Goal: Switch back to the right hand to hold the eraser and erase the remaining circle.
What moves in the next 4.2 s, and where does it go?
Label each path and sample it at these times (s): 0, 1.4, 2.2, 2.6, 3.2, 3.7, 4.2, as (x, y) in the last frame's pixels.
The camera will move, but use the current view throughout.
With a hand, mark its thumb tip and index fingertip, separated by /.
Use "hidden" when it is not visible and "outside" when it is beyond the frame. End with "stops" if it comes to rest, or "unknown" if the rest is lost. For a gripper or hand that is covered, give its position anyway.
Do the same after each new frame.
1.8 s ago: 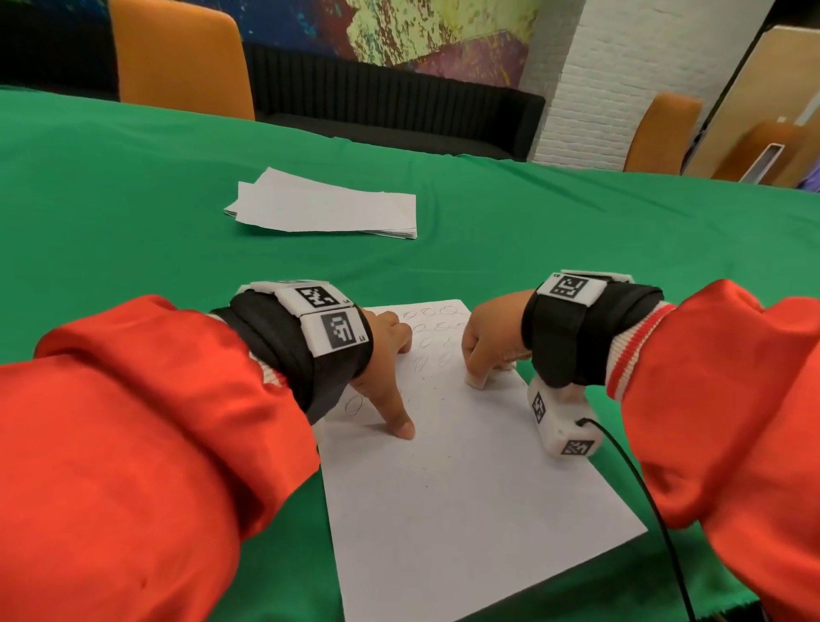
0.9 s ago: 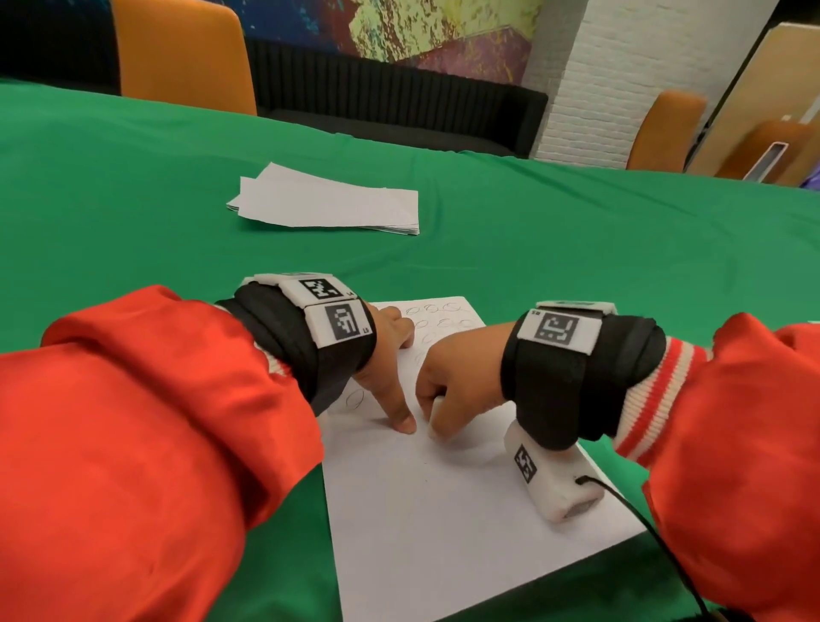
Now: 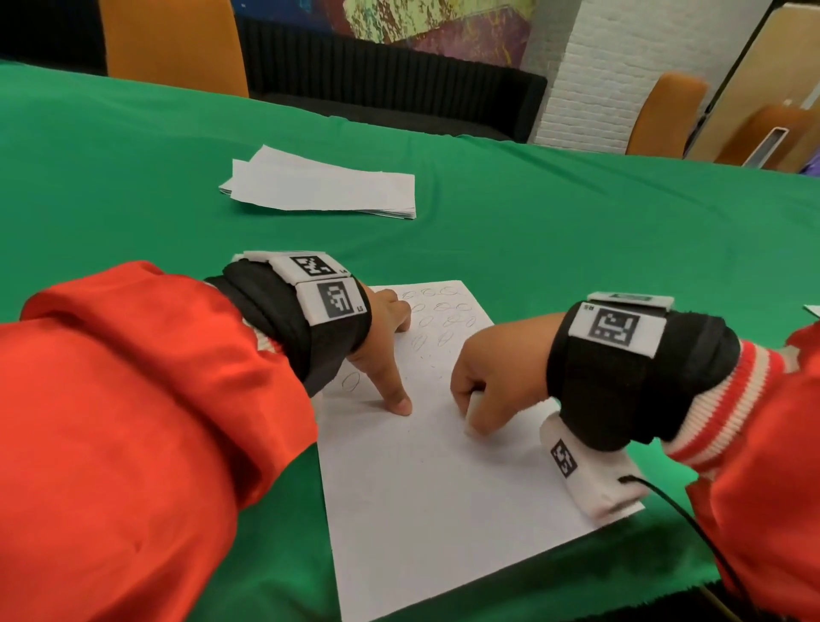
small white eraser: (473, 412) (498, 338) (476, 349) (473, 351) (484, 349) (476, 369) (491, 348)
left hand: (412, 408)/(402, 324) (431, 394)/(431, 322) (448, 402)/(450, 332) stops
right hand: (457, 428)/(469, 424) (496, 325)/(497, 336) (472, 344)/(474, 348) (466, 354)/(470, 354) (472, 355)/(477, 351) (469, 375)/(476, 372) (479, 355)/(484, 352)

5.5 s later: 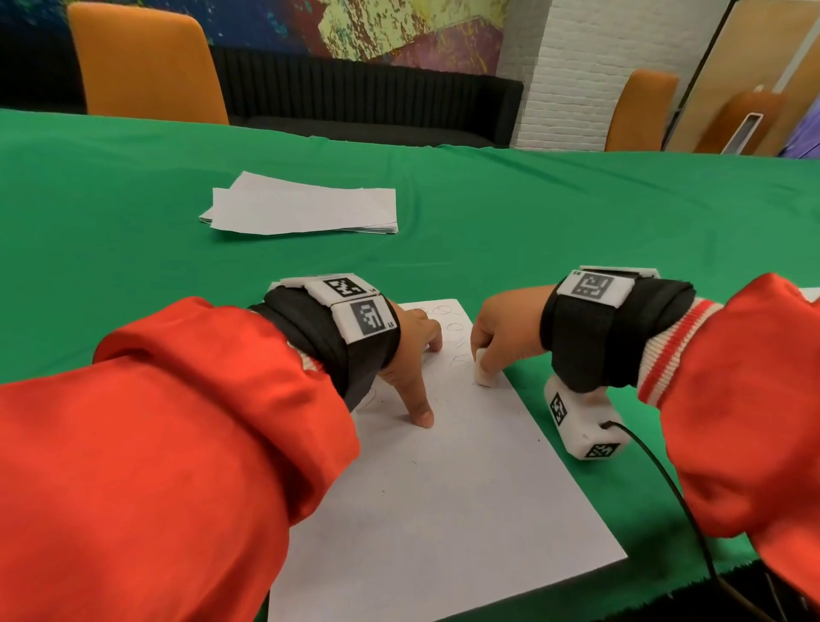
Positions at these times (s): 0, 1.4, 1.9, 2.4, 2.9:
small white eraser: (482, 368) (462, 376) (470, 363) (456, 383) (458, 377)
left hand: (437, 419)/(437, 342) (435, 418)/(437, 343) (435, 418)/(436, 345) (435, 416)/(436, 341) (363, 432)/(368, 339)
right hand: (473, 371)/(479, 371) (456, 384)/(472, 377) (458, 373)/(470, 367) (447, 389)/(461, 377) (451, 378)/(460, 380)

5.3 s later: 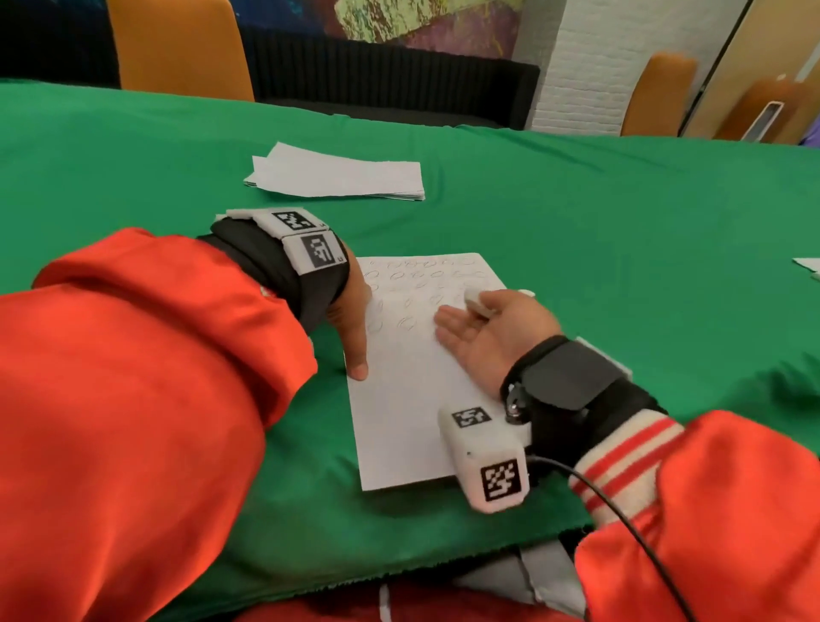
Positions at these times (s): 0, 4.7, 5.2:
small white eraser: (478, 305) (509, 311) (509, 313)
right hand: (471, 298)/(457, 298) (503, 305)/(488, 308) (504, 306)/(489, 307)

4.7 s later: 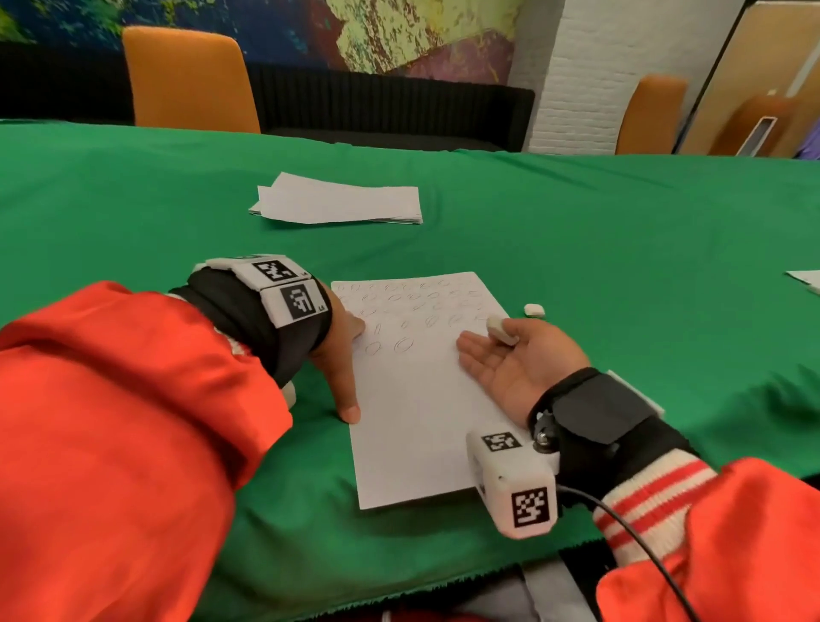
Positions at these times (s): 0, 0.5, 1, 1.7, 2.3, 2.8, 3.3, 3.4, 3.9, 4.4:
small white eraser: (501, 331) (501, 333) (485, 310) (416, 288) (402, 326) (389, 338) (398, 325) (390, 340) (409, 322) (401, 340)
right hand: (495, 325)/(481, 329) (496, 325)/(481, 327) (481, 307)/(465, 305) (401, 289)/(411, 297) (396, 310)/(401, 314) (386, 331)/(398, 333) (391, 323)/(401, 330) (385, 339)/(399, 340) (398, 327)/(407, 330) (393, 337)/(410, 338)

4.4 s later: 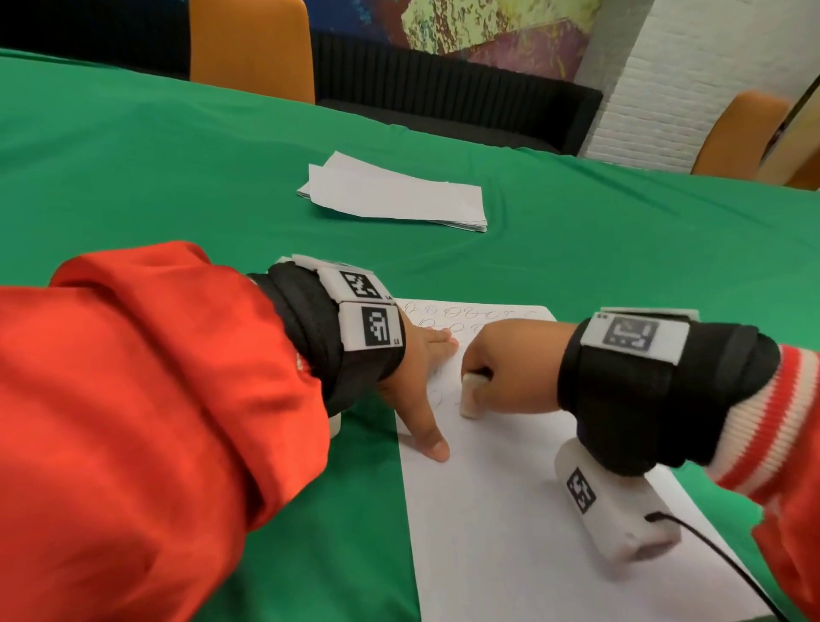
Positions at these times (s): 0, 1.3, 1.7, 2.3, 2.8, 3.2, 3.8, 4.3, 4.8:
small white eraser: (471, 395) (488, 376) (472, 388) (469, 377) (466, 381) (472, 363) (493, 375) (488, 389) (546, 300)
white paper sheet with pencil circles: (518, 454) (518, 454) (518, 454) (518, 454) (518, 454) (518, 454) (518, 454) (518, 454) (525, 430)
left hand: (447, 445)/(458, 331) (451, 441)/(457, 329) (451, 442)/(460, 333) (452, 444)/(463, 338) (449, 446)/(459, 336) (447, 444)/(457, 332) (445, 446)/(454, 332) (446, 444)/(456, 331) (450, 427)/(468, 328)
right hand: (462, 387)/(485, 396) (476, 382)/(491, 385) (465, 391)/(486, 393) (462, 383)/(476, 387) (461, 381)/(474, 389) (465, 364)/(473, 373) (484, 374)/(495, 385) (481, 385)/(497, 393) (538, 298)/(536, 307)

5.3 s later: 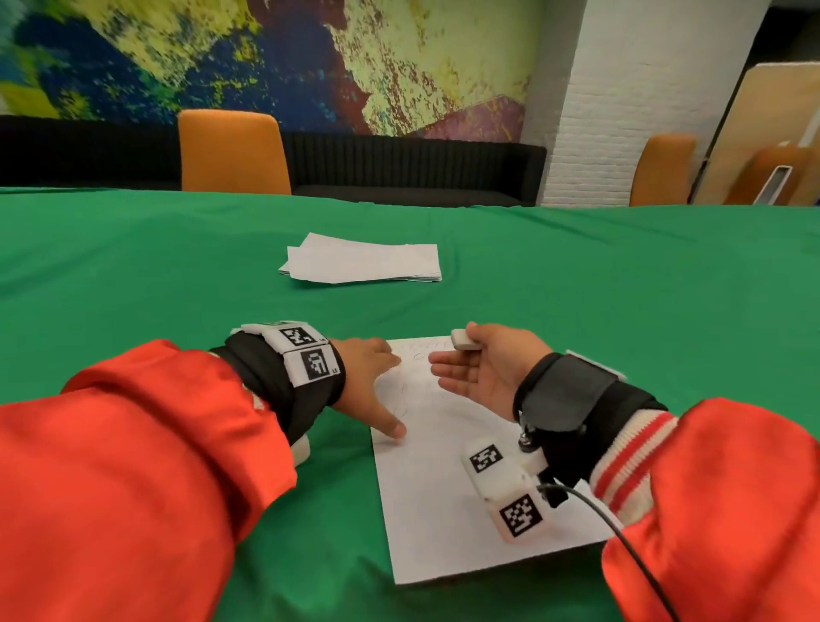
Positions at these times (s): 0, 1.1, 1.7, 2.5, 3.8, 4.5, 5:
small white eraser: (464, 339) (465, 335) (449, 375) (419, 395) (402, 392) (387, 404) (401, 392)
left hand: (408, 431)/(402, 354) (395, 460)/(379, 363) (394, 460)/(380, 363) (396, 459)/(381, 361) (398, 461)/(378, 379) (394, 463)/(391, 392) (392, 462)/(381, 365)
right hand: (463, 328)/(442, 348) (462, 333)/(448, 348) (437, 378)/(445, 380) (411, 389)/(416, 384) (392, 398)/(401, 393) (382, 406)/(388, 400) (389, 399)/(396, 389)

